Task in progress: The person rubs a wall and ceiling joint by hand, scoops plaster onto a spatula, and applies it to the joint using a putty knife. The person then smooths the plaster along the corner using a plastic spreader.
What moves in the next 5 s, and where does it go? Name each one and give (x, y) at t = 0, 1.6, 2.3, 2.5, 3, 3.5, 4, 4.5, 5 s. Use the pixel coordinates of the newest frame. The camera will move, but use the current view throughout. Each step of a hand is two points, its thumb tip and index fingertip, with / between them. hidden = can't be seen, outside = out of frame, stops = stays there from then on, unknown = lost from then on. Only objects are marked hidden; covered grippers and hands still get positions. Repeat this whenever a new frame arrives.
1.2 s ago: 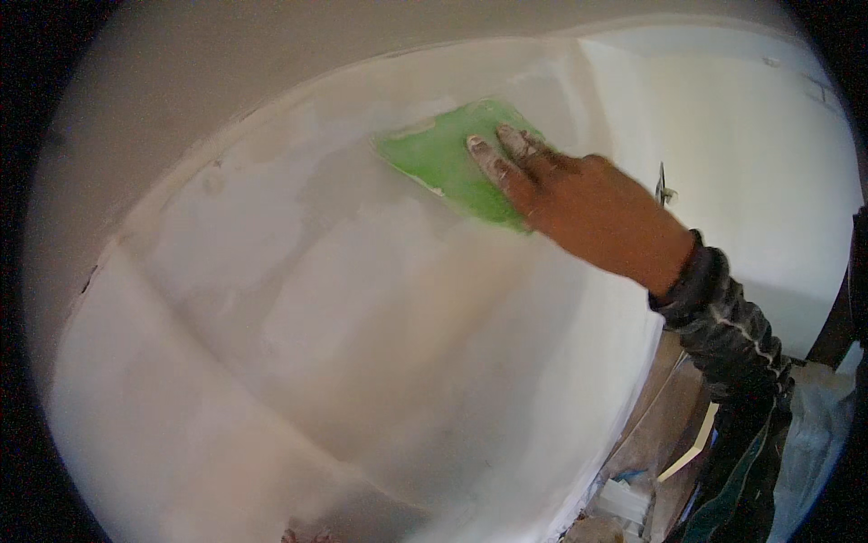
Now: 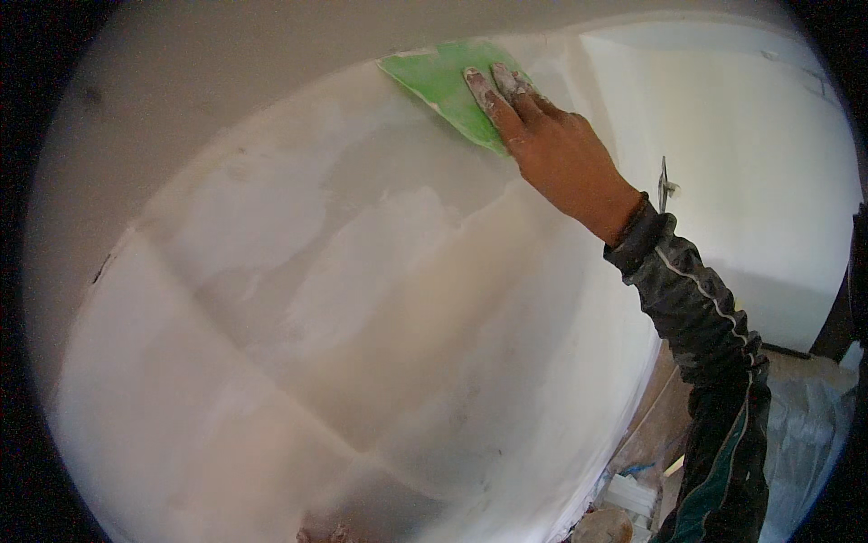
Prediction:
green plastic spreader: (458, 90) (385, 122) (456, 130) (537, 165) (472, 101) (584, 187) (646, 107) (715, 214) (574, 92)
left hand: outside/(356, 534) outside/(361, 534) outside outside outside outside outside outside outside
right hand: (509, 132)/(482, 78) (453, 164)/(415, 102) (526, 197)/(499, 101) (618, 224)/(583, 126) (543, 145)/(510, 77) (652, 243)/(623, 173) (675, 186)/(681, 92) (731, 253)/(741, 186) (650, 169)/(612, 82)

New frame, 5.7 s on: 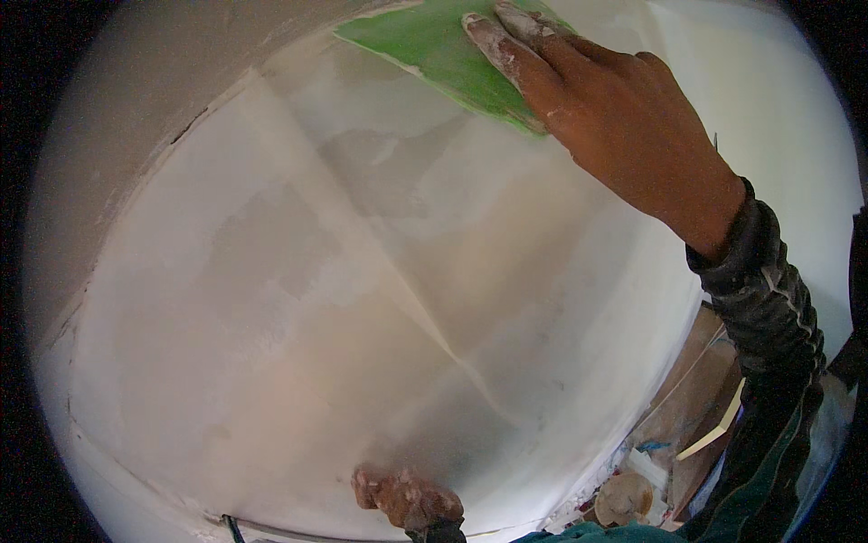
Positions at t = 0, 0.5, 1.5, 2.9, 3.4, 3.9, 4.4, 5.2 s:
green plastic spreader: (454, 54) (385, 114) (359, 137) (342, 150) (342, 149) (342, 151) (340, 155) (295, 177)
left hand: (435, 495)/(406, 479) (375, 478)/(361, 474) (395, 421)/(356, 413) (182, 437)/(186, 412) (145, 442)/(126, 402) (140, 448)/(106, 406) (111, 416)/(103, 396) (95, 411)/(94, 407)
right hand: (541, 94)/(504, 17) (476, 138)/(401, 86) (408, 165)/(373, 121) (389, 187)/(340, 135) (387, 182)/(335, 136) (393, 182)/(348, 136) (399, 185)/(339, 143) (355, 206)/(286, 157)

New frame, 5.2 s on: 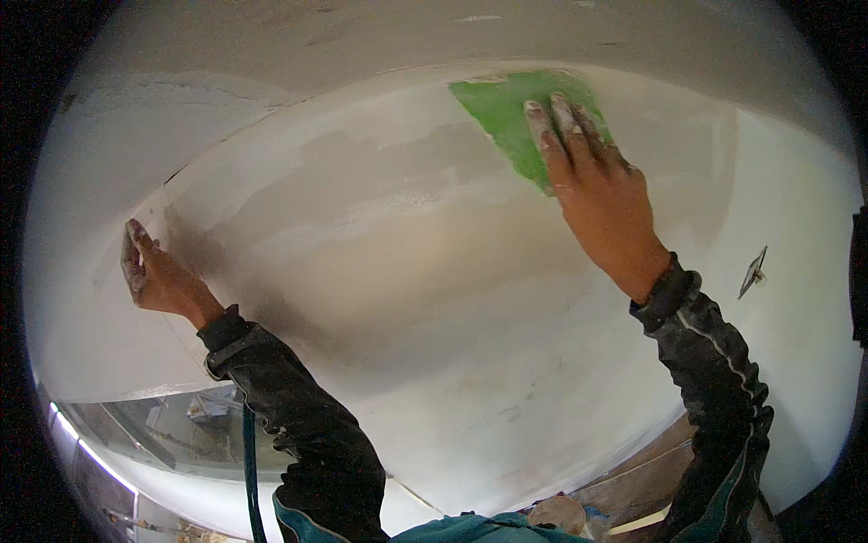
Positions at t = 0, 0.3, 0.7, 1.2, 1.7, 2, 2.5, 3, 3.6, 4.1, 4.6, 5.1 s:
green plastic spreader: (530, 124) (527, 115) (538, 103) (557, 146) (577, 110) (572, 164) (523, 131) (491, 128) (494, 170) (431, 155) (418, 144) (434, 194)
left hand: (136, 229)/(132, 227) (139, 216)/(134, 217) (132, 203)/(132, 203) (137, 204)/(134, 209) (145, 210)/(137, 209) (139, 216)/(132, 212) (139, 218)/(140, 218) (139, 231)/(139, 224) (149, 223)/(145, 225) (152, 224)/(152, 225) (148, 236)/(145, 232) (152, 230)/(150, 230)
right hand: (557, 169)/(542, 108) (545, 159)/(536, 100) (546, 145)/(538, 89) (569, 182)/(557, 125) (589, 148)/(575, 96) (588, 197)/(568, 143) (533, 172)/(515, 115) (495, 168)/(479, 117) (515, 215)/(490, 154) (447, 193)/(414, 134) (433, 179)/(396, 131) (453, 233)/(421, 177)

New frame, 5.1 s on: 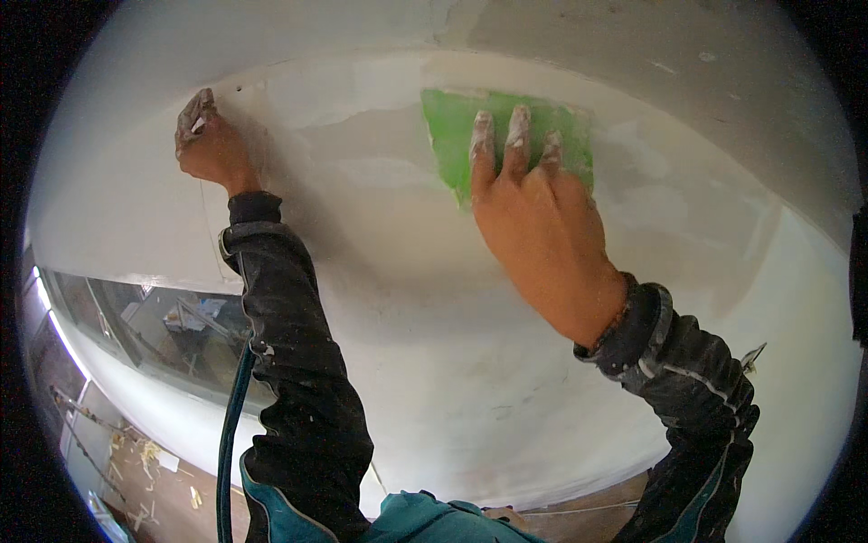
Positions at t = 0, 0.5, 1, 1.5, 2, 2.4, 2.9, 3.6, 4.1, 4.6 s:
green plastic spreader: (506, 147) (477, 169) (370, 93) (371, 101) (354, 136) (325, 110) (324, 107) (285, 121) (278, 112) (278, 114)
left hand: (208, 95)/(205, 96) (212, 90)/(207, 95) (202, 90)/(202, 92) (194, 101)/(192, 100) (200, 98)/(198, 100) (202, 103)/(202, 103) (192, 98)/(188, 100) (190, 108)/(190, 104) (190, 98)/(186, 96) (141, 155)/(148, 145)
right hand: (510, 191)/(500, 126) (476, 212)/(465, 156) (347, 128)/(335, 68) (354, 131)/(341, 80) (335, 173)/(320, 107) (302, 151)/(290, 89) (299, 160)/(285, 98) (265, 155)/(255, 97) (245, 143)/(240, 94) (249, 148)/(237, 101)

